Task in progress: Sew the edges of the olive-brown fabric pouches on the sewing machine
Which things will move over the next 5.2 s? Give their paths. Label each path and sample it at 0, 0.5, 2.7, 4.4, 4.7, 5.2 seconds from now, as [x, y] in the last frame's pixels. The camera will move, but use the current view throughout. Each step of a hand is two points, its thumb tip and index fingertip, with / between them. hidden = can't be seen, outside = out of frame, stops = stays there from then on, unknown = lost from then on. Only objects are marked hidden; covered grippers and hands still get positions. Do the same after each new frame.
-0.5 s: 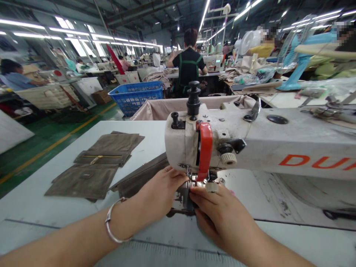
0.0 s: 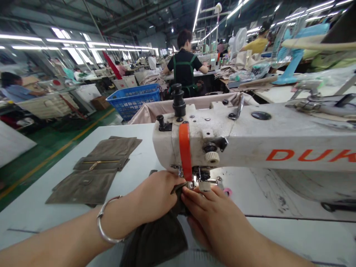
olive-brown fabric pouch: [159, 226] [163, 232] [165, 209] [167, 190] [165, 176] [165, 159]
left hand: [173, 192]/[186, 192] [180, 192]/[181, 197] [180, 260]/[192, 252] [183, 234]/[192, 230] [182, 211]/[190, 213] [182, 186]/[188, 190]
right hand: [188, 217]/[180, 197] [192, 217]/[184, 203] outside [196, 229]/[188, 228] [194, 214]/[186, 211] [198, 202]/[186, 190]

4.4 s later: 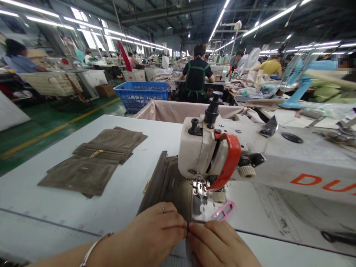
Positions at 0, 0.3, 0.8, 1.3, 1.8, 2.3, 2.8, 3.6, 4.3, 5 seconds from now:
olive-brown fabric pouch: [170, 193] [170, 178] [171, 161] [169, 157] [152, 180] [152, 200] [155, 208] [158, 201] [158, 198] [159, 177]
left hand: [183, 242]/[192, 239] [184, 218]/[191, 220] [185, 191]/[191, 196] [184, 184]/[190, 187] [184, 196]/[191, 195] [178, 196]/[179, 201] [183, 196]/[186, 202] [185, 239]/[193, 211] [186, 231]/[197, 219] [186, 204]/[193, 195]
right hand: [197, 238]/[188, 236] [198, 222]/[187, 218] [201, 210]/[190, 196] [200, 210]/[189, 201] [200, 211]/[189, 206] [198, 220]/[183, 206] [199, 233]/[185, 223] [206, 230]/[193, 230] [208, 219]/[188, 214] [207, 212]/[193, 198]

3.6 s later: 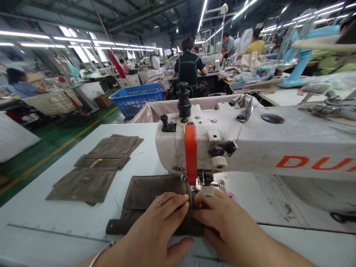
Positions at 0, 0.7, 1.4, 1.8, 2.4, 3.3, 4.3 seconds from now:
olive-brown fabric pouch: [156, 202] [155, 199] [156, 178] [160, 171] [156, 176] [157, 170] [152, 171]
pink thread snips: [230, 197] hidden hidden [213, 215] [216, 234] [217, 232] hidden
left hand: [186, 235]/[191, 207] [185, 228]/[196, 215] [185, 201]/[191, 191] [180, 194]/[186, 194] [185, 198]/[191, 197] [188, 186]/[189, 190] [184, 184]/[189, 186]
right hand: [206, 224]/[193, 226] [207, 213]/[186, 211] [206, 206]/[191, 195] [216, 195]/[211, 200] [202, 201]/[193, 199] [202, 192]/[193, 193] [196, 188]/[193, 191]

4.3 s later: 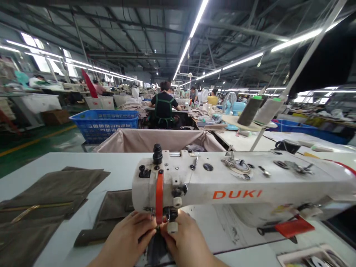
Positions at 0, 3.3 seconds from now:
olive-brown fabric pouch: [33, 211] outside
left hand: [150, 227]/[156, 228] outside
right hand: [164, 229]/[160, 233] outside

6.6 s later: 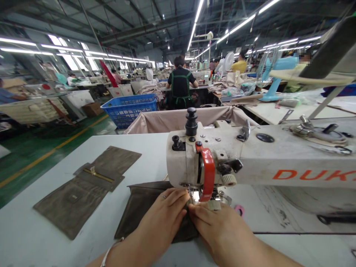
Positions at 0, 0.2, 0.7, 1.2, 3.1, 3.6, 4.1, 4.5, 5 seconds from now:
olive-brown fabric pouch: [156, 211] [155, 212] [156, 212] [156, 213] [161, 201] [159, 199] [158, 181] [158, 176] [153, 249]
pink thread snips: [239, 211] [239, 211] [203, 215] [201, 210] [247, 211] stops
left hand: [183, 210]/[193, 202] [182, 210]/[193, 199] [179, 233]/[195, 217] [179, 225]/[197, 217] [188, 228]/[194, 230] [188, 231]/[196, 232] [185, 206]/[192, 208] [185, 193]/[190, 195] [186, 211]/[195, 204]
right hand: [196, 224]/[187, 217] [194, 228]/[185, 219] [213, 209]/[212, 210] [206, 208]/[206, 203] [211, 239]/[205, 244] [211, 238]/[194, 236] [208, 225]/[191, 212] [206, 225]/[190, 209] [208, 228]/[190, 215]

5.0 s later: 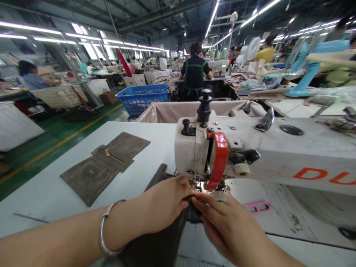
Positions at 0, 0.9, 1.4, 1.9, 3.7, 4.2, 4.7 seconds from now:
olive-brown fabric pouch: [156, 226] [177, 217] [169, 228] [168, 238] [174, 196] [175, 177] [174, 157]
left hand: [189, 198]/[199, 193] [157, 197]/[173, 204] outside outside [188, 245]/[200, 241] [185, 211]/[195, 209] [185, 185]/[194, 187]
right hand: [210, 217]/[192, 202] [204, 215]/[201, 214] outside outside unknown

